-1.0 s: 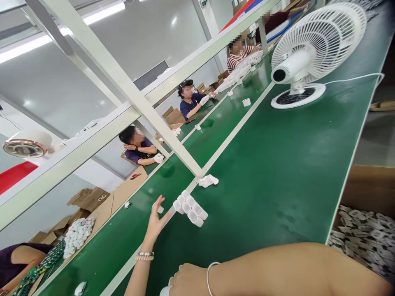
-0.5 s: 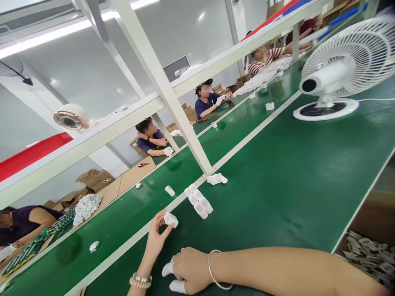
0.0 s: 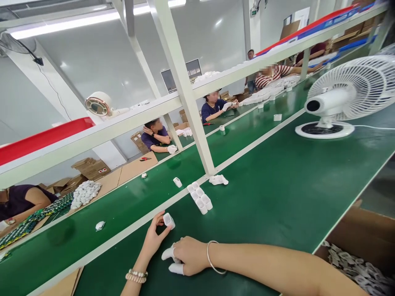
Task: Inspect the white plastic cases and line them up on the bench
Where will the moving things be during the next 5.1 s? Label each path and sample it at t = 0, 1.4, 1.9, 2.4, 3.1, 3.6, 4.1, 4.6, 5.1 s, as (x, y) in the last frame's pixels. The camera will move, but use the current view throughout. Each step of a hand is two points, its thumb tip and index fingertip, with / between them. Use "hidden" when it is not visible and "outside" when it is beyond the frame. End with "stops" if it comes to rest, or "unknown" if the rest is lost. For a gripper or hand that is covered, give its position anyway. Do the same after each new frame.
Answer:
white plastic case: (169, 220) (169, 221) (166, 224) (165, 224) (163, 223) (165, 230) (168, 238) stops
small circuit board with white cap: (100, 225) (100, 225) (100, 225) (111, 219) (151, 227) (166, 219) (161, 229) stops
left hand: (169, 226)/(165, 212) (175, 218)/(168, 213) (169, 232)/(167, 221) (170, 231)/(168, 221) (167, 229)/(166, 219) (171, 232)/(167, 223) (169, 237)/(170, 226) (170, 235)/(171, 227) (171, 235)/(173, 229)

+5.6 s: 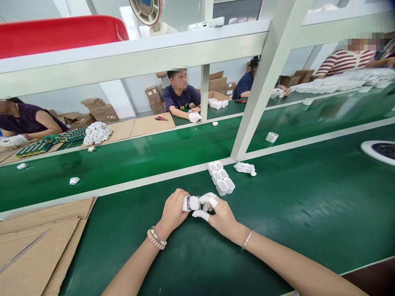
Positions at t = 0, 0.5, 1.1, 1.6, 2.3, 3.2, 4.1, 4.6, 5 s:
white plastic case: (186, 204) (183, 202) (184, 205) (184, 203) (179, 159) (200, 156) stops
small circuit board with white cap: (194, 203) (185, 200) (185, 203) (184, 202) (178, 158) hidden hidden hidden hidden
white plastic case: (212, 167) (212, 167) (212, 167) (212, 167) (212, 167) (199, 172) (189, 196) (186, 198) (186, 198)
small circuit board with white cap: (74, 181) (74, 181) (74, 181) (74, 181) (74, 181) (74, 181) (74, 181) (95, 188) (136, 184)
left hand: (188, 202)/(190, 199) (185, 199)/(185, 195) (189, 200)/(186, 198) (192, 201)/(188, 200) (185, 158)/(179, 161) (198, 177)/(199, 176) (183, 199)/(184, 194) (193, 202)/(189, 197) (192, 203)/(186, 197)
right hand: (196, 210)/(199, 204) (191, 225)/(193, 219) (191, 228)/(200, 228) (190, 229)/(198, 228) (193, 229)/(195, 224) (193, 232)/(197, 227) (126, 174)/(127, 169) (166, 148)/(171, 151) (150, 175)/(152, 172)

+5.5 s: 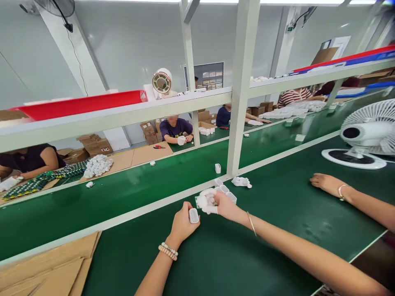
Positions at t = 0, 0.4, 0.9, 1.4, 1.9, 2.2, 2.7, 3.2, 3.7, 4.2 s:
white plastic case: (194, 215) (197, 224) (197, 227) stops
small circuit board with white cap: (201, 201) (204, 223) (204, 227) (205, 226) (204, 227) (200, 226) (198, 227) (198, 232) stops
left hand: (196, 218)/(192, 212) (197, 222)/(198, 218) (197, 223)/(198, 220) (198, 225)/(198, 221) (200, 226)/(199, 222) (200, 226)/(198, 220) (199, 228)/(199, 222) (201, 229)/(200, 224) (200, 224)/(199, 220) (199, 225)/(200, 221)
right hand: (201, 210)/(199, 197) (209, 226)/(205, 214) (210, 226)/(204, 217) (210, 226)/(204, 215) (208, 226)/(207, 214) (209, 228)/(208, 223) (209, 231)/(214, 235) (208, 242)/(211, 240) (211, 237)/(203, 229) (209, 245)/(215, 248)

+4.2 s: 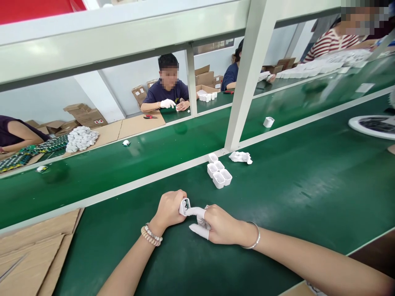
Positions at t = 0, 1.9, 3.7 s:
white plastic case: (185, 207) (171, 156) hidden
small circuit board with white cap: (186, 206) (171, 155) hidden
left hand: (185, 205)/(185, 202) (180, 157)/(172, 152) unknown
right hand: (193, 228)/(200, 229) (194, 219)/(193, 210) outside

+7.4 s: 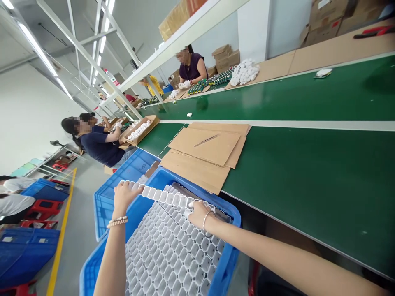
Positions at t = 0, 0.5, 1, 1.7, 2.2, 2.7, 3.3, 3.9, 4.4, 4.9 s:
long row of white plastic cases: (164, 197) (156, 200) (203, 166) (325, 140) (348, 132) (372, 133) outside (386, 130) stops
left hand: (142, 186)/(134, 189) (127, 188)/(116, 193) (184, 152)/(170, 154) (293, 127)/(264, 129) (329, 119)/(296, 123) (357, 115)/(317, 124) (298, 117)/(288, 120) outside unknown
right hand: (190, 216)/(190, 209) (190, 233)/(190, 218) (257, 201)/(255, 188) outside unknown

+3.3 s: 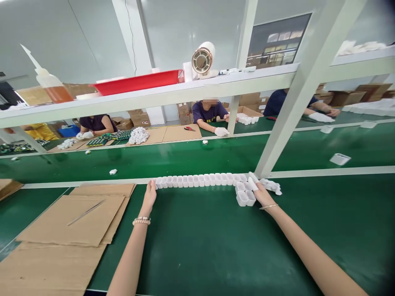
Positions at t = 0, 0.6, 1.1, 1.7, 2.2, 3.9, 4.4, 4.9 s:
small cluster of white plastic cases: (245, 194) (246, 193) (248, 192) (220, 236) (192, 247) hidden hidden hidden
left hand: (152, 181)/(154, 180) (218, 192)/(215, 188) (249, 194)/(240, 187) (221, 250)/(208, 232) outside outside outside unknown
right hand: (249, 179)/(248, 174) (252, 180)/(247, 176) (253, 187)/(256, 182) (222, 236)/(221, 216) outside/(158, 289) outside outside outside

